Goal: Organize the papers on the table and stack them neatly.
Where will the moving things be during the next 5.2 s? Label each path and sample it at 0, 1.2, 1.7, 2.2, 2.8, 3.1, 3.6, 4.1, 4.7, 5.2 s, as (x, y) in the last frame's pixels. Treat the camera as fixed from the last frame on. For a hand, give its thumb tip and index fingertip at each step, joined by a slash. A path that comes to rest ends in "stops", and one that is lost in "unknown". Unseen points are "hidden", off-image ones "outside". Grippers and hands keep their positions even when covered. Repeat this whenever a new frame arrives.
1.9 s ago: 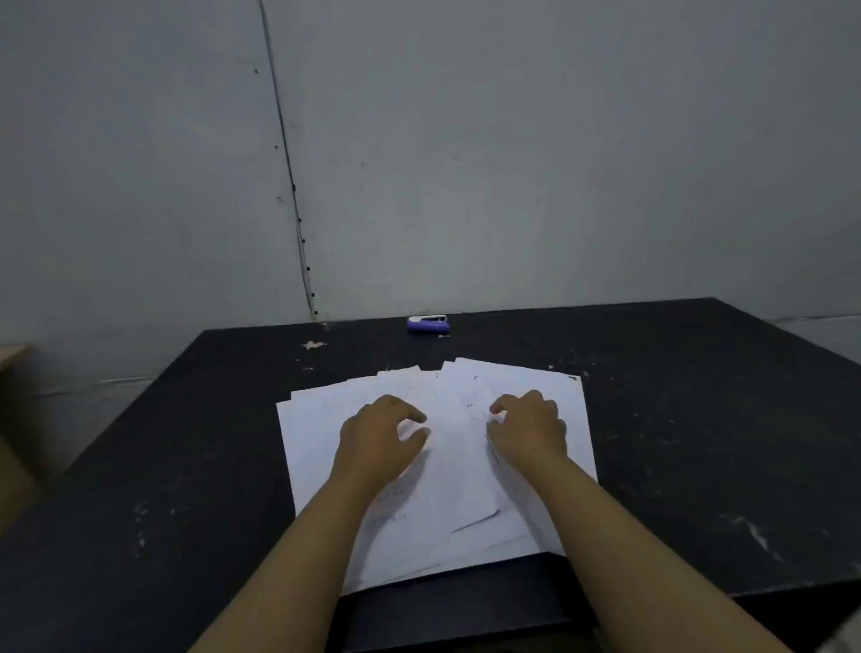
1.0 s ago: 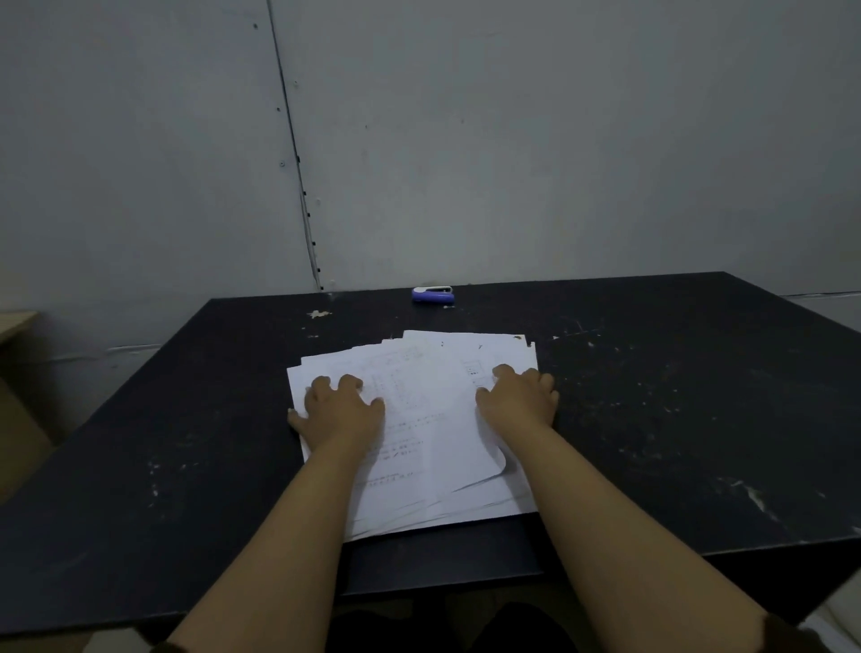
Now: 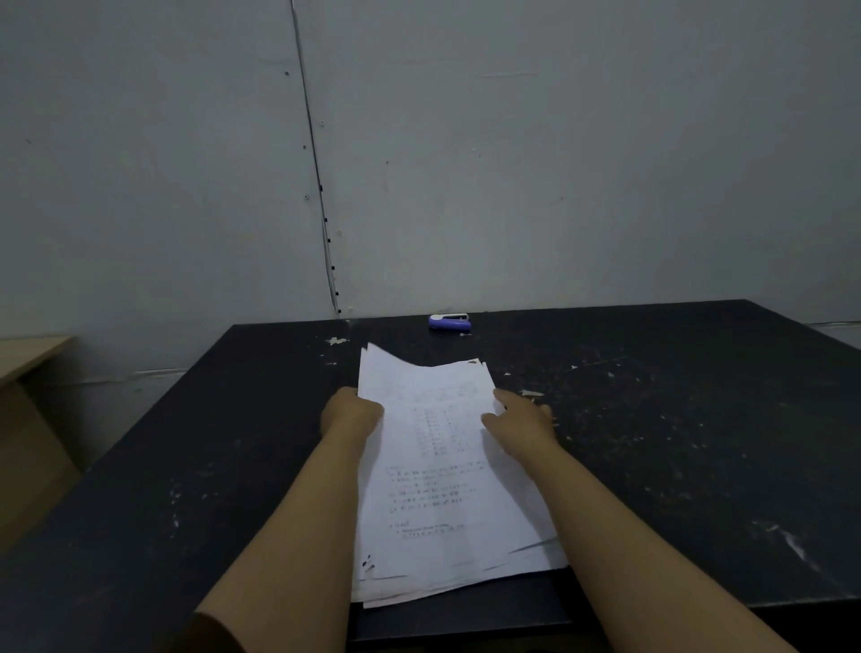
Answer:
stack of white papers: (441, 464) (427, 319) (426, 320) (431, 329) (431, 326) (435, 323) (426, 320) (428, 316) (423, 318) (433, 416)
left hand: (377, 409)/(369, 409) (361, 280)/(344, 250) (380, 211)/(359, 170) (374, 248)/(338, 229) (393, 294)/(358, 280) (367, 290)/(356, 289) (367, 277)/(343, 273) (345, 228)/(335, 199) (353, 266)/(355, 273) (360, 335)/(364, 335)
right hand: (488, 411)/(498, 385) (490, 270)/(482, 270) (484, 210)/(506, 142) (484, 253)/(507, 247) (473, 274)/(481, 282) (485, 285)/(483, 282) (479, 283)/(479, 278) (493, 280)/(485, 285) (487, 305)/(481, 297) (485, 367)/(480, 360)

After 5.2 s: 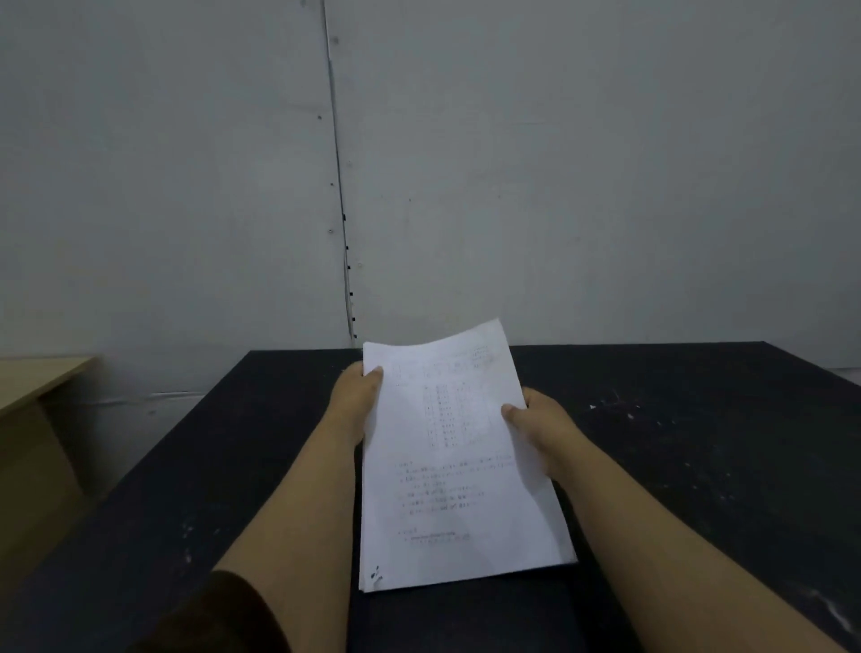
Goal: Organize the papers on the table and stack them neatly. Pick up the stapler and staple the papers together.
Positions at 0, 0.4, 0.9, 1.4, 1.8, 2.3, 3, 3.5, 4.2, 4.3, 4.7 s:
stack of white papers: (453, 455) (454, 476) (443, 447) (442, 445) (451, 439) (468, 467) (474, 470) (475, 466) (482, 470) (482, 471) (473, 478)
blue and white stapler: hidden (466, 355) (458, 353) (450, 336) (449, 305) (475, 307) (448, 282) (446, 273) (454, 275) (454, 276) (446, 293)
left hand: (382, 369)/(385, 369) (389, 390)/(401, 388) (398, 369)/(407, 366) (398, 365)/(406, 361) (401, 347)/(406, 341) (412, 354)/(418, 348) (417, 340)/(401, 331) (428, 336)/(405, 324) (439, 340)/(417, 327) (440, 340)/(417, 328) (430, 348)/(427, 336)
right hand: (507, 406)/(500, 398) (497, 395)/(496, 391) (471, 357)/(466, 339) (446, 344)/(458, 335) (441, 310)/(446, 300) (470, 298)/(469, 289) (436, 254)/(436, 261) (471, 227)/(433, 264) (486, 230)/(447, 273) (486, 230)/(446, 274) (461, 231)/(430, 277)

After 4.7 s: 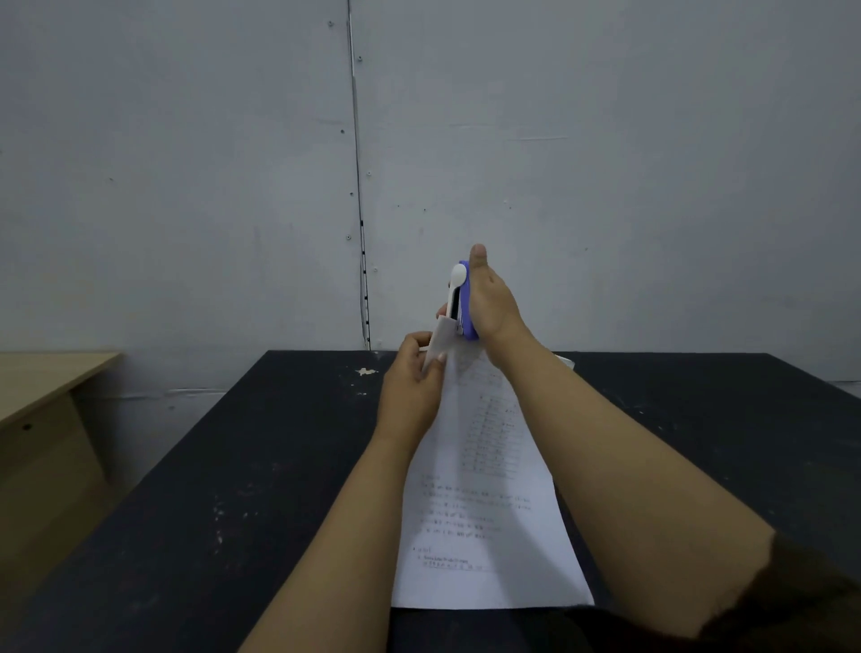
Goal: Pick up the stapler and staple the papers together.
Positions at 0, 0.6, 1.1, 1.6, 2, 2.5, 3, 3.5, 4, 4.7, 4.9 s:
stack of white papers: (484, 471) (482, 474) (470, 463) (461, 463) (467, 464) (466, 435) (478, 417) (470, 390) (475, 387) (476, 526) (470, 528)
blue and white stapler: (461, 299) (466, 297) (483, 296) (461, 328) (467, 326) (485, 333) (508, 323) (483, 278) (482, 235) (460, 399) (461, 413)
left hand: (445, 350)/(443, 339) (440, 351)/(445, 339) (416, 343)/(421, 327) (425, 344)/(432, 330) (434, 341)/(446, 330) (458, 320)/(454, 293) (484, 317)/(451, 277) (443, 274)/(453, 278) (453, 264)/(468, 263) (435, 415)/(449, 416) (430, 428)/(447, 426)
right hand: (476, 242)/(446, 284) (490, 246)/(456, 277) (465, 293)/(471, 286) (445, 321)/(451, 321) (449, 320)/(454, 317) (464, 298)/(459, 308) (482, 294)/(469, 293) (453, 264)/(448, 263) (468, 235)/(469, 238) (447, 400)/(450, 399) (446, 417)/(449, 416)

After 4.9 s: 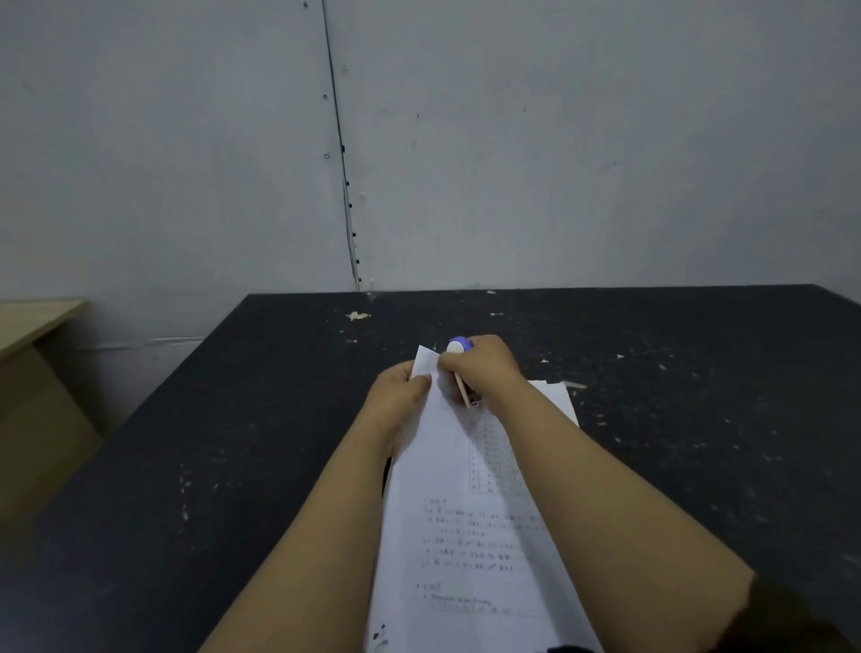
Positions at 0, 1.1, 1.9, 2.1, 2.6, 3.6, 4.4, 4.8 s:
stack of white papers: (474, 495) (500, 497) (438, 324) (437, 311) (438, 310) (449, 325) (457, 329) (462, 329)
blue and white stapler: (463, 366) (645, 419) (567, 279) (570, 271) (569, 276) outside (401, 14) (457, 65)
left hand: (426, 385)/(447, 382) (428, 380)/(434, 371) (331, 205)/(345, 202) (346, 205)/(350, 205) (348, 201)/(309, 132) (376, 207)/(378, 225) (403, 205)/(409, 229) (440, 256)/(446, 276)
right hand: (445, 371)/(449, 370) (640, 426)/(650, 432) (522, 260)/(529, 265) (524, 253)/(532, 256) (533, 258)/(540, 261) outside/(402, 47) (413, 16)/(396, 101) (472, 14)/(446, 109)

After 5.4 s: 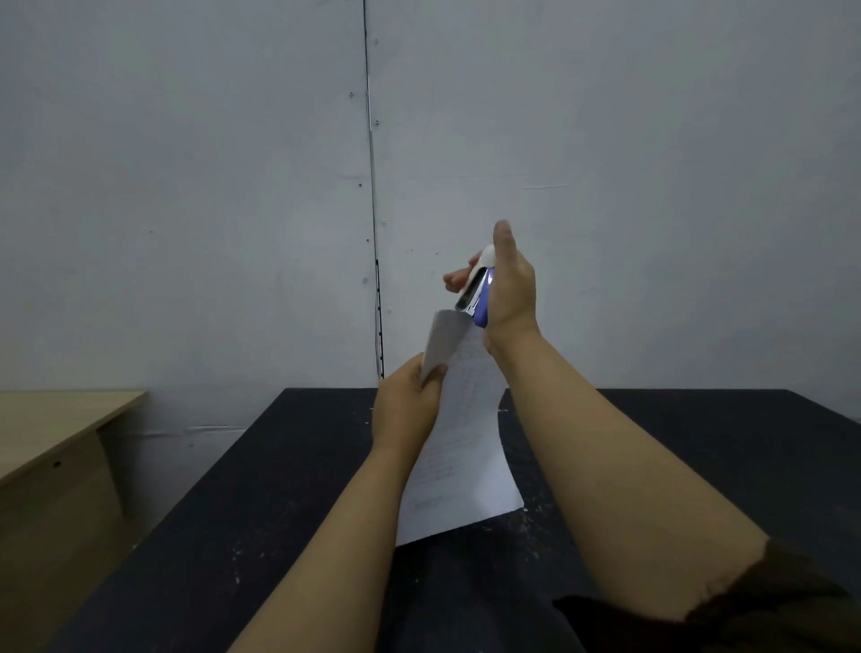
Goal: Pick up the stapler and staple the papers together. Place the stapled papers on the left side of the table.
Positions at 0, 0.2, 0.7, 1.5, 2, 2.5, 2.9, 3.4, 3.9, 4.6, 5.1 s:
stack of white papers: (457, 425) (453, 436) (462, 471) (467, 434) (437, 390) (439, 403) (428, 410) (415, 432) (419, 438) (348, 458) (323, 427)
blue and white stapler: (479, 288) (511, 326) (528, 460) (550, 493) stops
left hand: (443, 366)/(446, 383) (432, 365)/(438, 373) (436, 384)/(451, 365) (454, 366)/(446, 316) (475, 325)/(435, 271) (466, 303)/(422, 264) (384, 292)/(397, 278) (350, 330)/(355, 321) (373, 448)/(370, 433) (280, 475)/(285, 447) (252, 451)/(274, 435)
right hand: (496, 227)/(471, 265) (513, 291)/(509, 302) (515, 462)/(534, 450) (458, 329)/(454, 329) (468, 279)/(457, 281) (478, 255)/(430, 278) (454, 318)/(434, 319) (472, 389)/(466, 401) (476, 413)/(471, 414) (404, 462)/(404, 464) (364, 433)/(368, 420)

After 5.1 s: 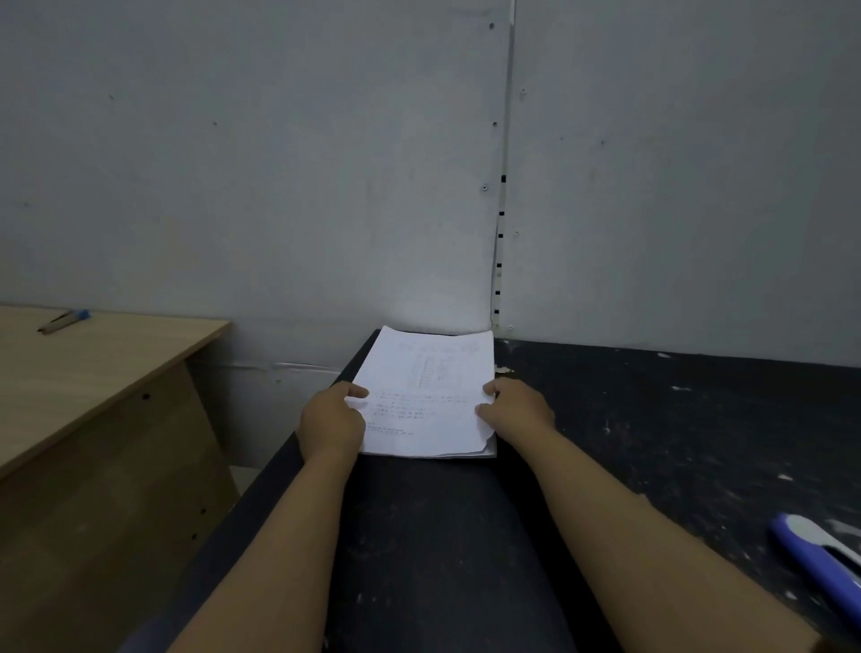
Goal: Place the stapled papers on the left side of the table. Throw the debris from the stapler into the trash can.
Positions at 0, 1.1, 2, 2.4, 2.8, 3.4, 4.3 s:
left hand: (338, 417)/(364, 396) (746, 517)/(773, 507) outside outside outside outside unknown
right hand: (481, 405)/(483, 385) (794, 528)/(768, 516) outside outside outside outside unknown

